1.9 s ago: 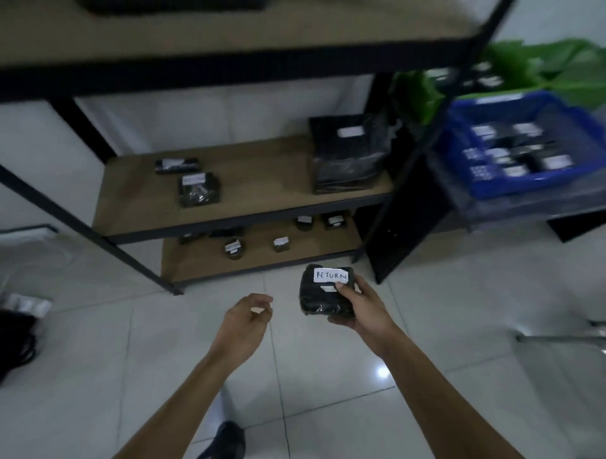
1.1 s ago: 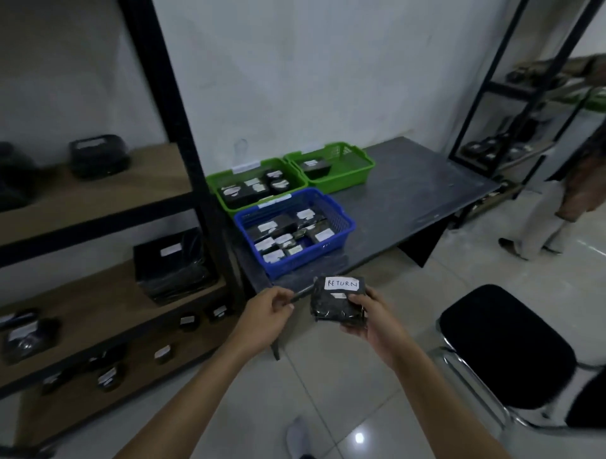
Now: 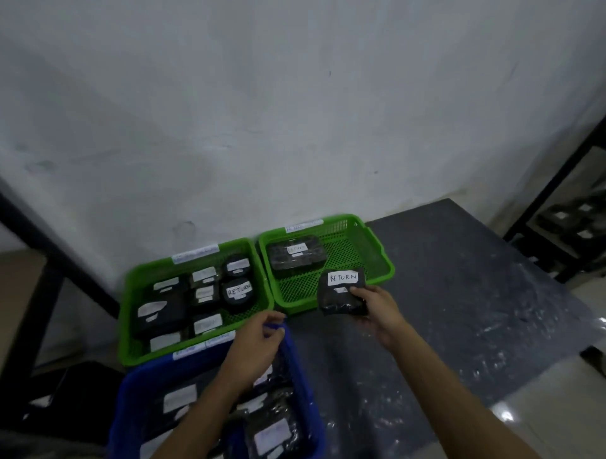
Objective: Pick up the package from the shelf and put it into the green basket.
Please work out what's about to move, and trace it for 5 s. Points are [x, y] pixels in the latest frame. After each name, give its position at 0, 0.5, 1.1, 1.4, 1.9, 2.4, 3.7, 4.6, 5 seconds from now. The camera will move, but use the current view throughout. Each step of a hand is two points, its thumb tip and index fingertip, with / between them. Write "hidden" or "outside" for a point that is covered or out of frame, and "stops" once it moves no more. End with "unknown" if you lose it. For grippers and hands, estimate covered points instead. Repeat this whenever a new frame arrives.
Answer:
square black RETURN package: [341, 291] [349, 247] [334, 247] stops
left hand: [281, 327]/[285, 318] [319, 274]/[320, 266] [325, 278]/[318, 254] [322, 278]/[316, 255] [316, 274]/[311, 259] [222, 372]/[221, 352] unknown
right hand: [349, 291]/[349, 290] [353, 245]/[358, 242] [343, 260]/[339, 240] [342, 258]/[344, 237] [334, 258]/[328, 249] [262, 327]/[251, 326] outside outside outside

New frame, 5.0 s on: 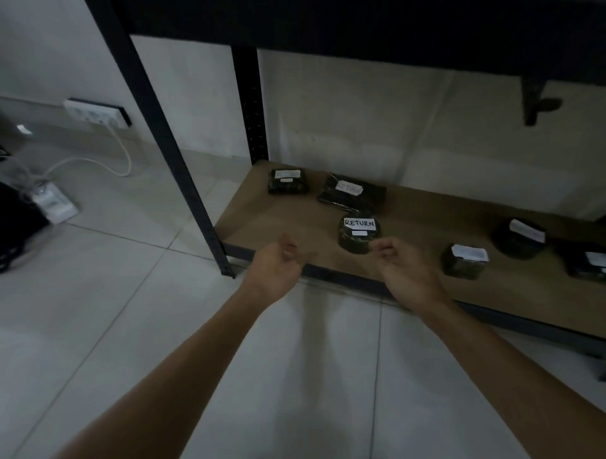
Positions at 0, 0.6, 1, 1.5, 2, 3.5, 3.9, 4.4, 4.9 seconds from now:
small rectangular dark wrapped package: [288, 181] [288, 181] [284, 181] [286, 192] [319, 216] hidden hidden hidden hidden
left hand: [295, 262]/[302, 256] [283, 228]/[280, 224] [282, 223]/[277, 207] [284, 225]/[276, 207] [282, 251]/[284, 246] unknown
right hand: [373, 260]/[366, 250] [294, 192]/[301, 184] [289, 174]/[302, 174] [280, 187]/[292, 185] [324, 208]/[325, 210] unknown

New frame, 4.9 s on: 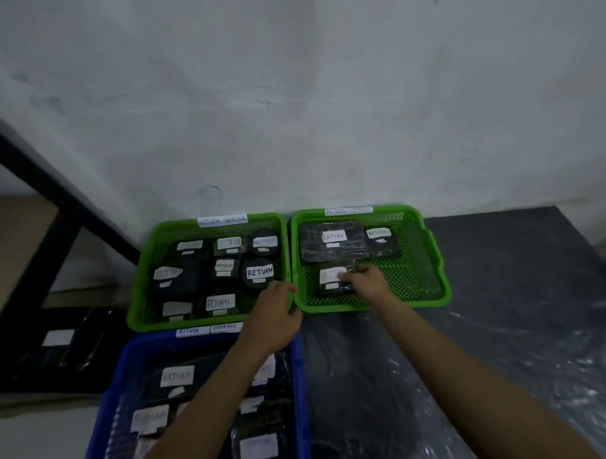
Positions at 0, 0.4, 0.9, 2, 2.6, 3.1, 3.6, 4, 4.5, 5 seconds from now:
small rectangular dark wrapped package: [336, 279] [325, 279] stops
left hand: [298, 307]/[298, 287] [308, 304]/[304, 280] [311, 310]/[306, 284] outside outside outside outside/[20, 456] [39, 424]/[43, 414] [22, 420]/[22, 409] [24, 419]/[27, 408]
right hand: [333, 276]/[346, 276] [323, 293]/[337, 281] [327, 290]/[347, 269] outside outside outside [74, 440]/[79, 429] [81, 409]/[82, 404] [50, 400]/[58, 381] [42, 399]/[58, 373]

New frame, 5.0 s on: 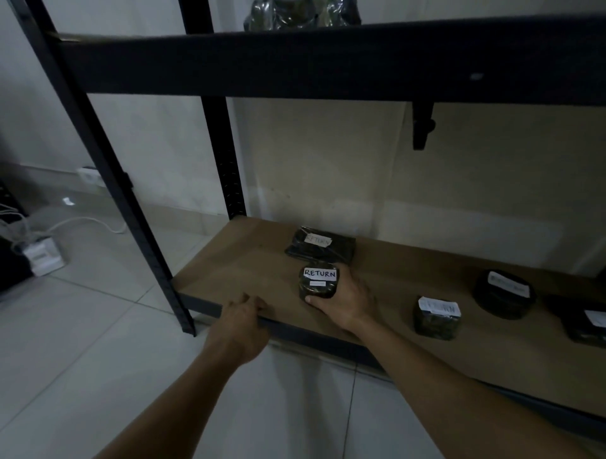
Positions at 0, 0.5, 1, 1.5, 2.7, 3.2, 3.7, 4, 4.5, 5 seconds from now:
round RETURN package: [319, 282] [414, 313] hidden hidden hidden hidden hidden hidden hidden hidden
left hand: [262, 323]/[266, 306] [322, 320]/[317, 286] unknown
right hand: [303, 298]/[328, 267] [390, 338]/[411, 288] unknown

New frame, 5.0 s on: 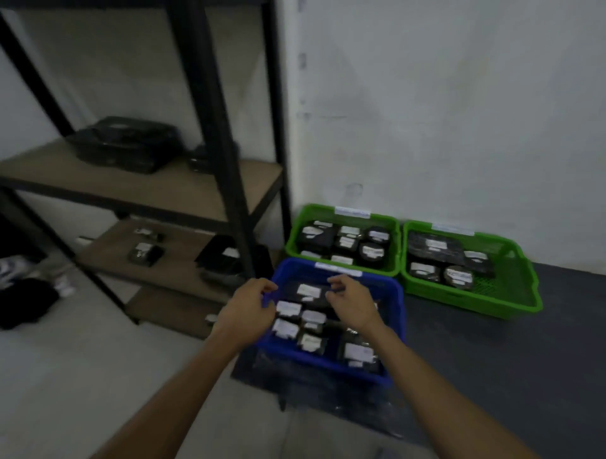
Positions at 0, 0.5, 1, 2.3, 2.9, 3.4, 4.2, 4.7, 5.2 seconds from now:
flat rectangular black package: hidden hidden hidden [267, 323] [271, 322] [247, 329] [167, 404] outside [477, 352]
left hand: [271, 304]/[277, 288] [112, 348]/[121, 333] [91, 327]/[104, 314] [238, 341]/[241, 336] [237, 344]/[244, 335] [219, 336]/[221, 334] [131, 387]/[154, 367] [261, 420]/[284, 401] [392, 321]/[407, 310]
right hand: [328, 292]/[328, 281] [195, 321]/[197, 307] [155, 327]/[164, 317] [264, 324]/[273, 322] [264, 326]/[276, 324] [239, 335]/[254, 327] [156, 424]/[190, 399] outside [474, 362]/[519, 350]

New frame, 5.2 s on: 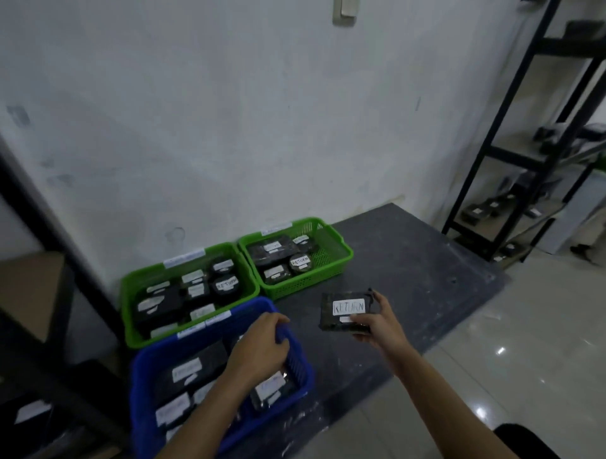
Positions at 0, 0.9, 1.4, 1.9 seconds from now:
flat rectangular black package: [347, 311] [332, 243] [321, 248] [322, 254]
left hand: [286, 336]/[291, 318] [317, 260]/[315, 253] [314, 262]/[307, 258] [313, 266]/[304, 262]
right hand: [350, 320]/[365, 292] [336, 246]/[336, 230] [329, 254]/[327, 236] [325, 263]/[322, 259]

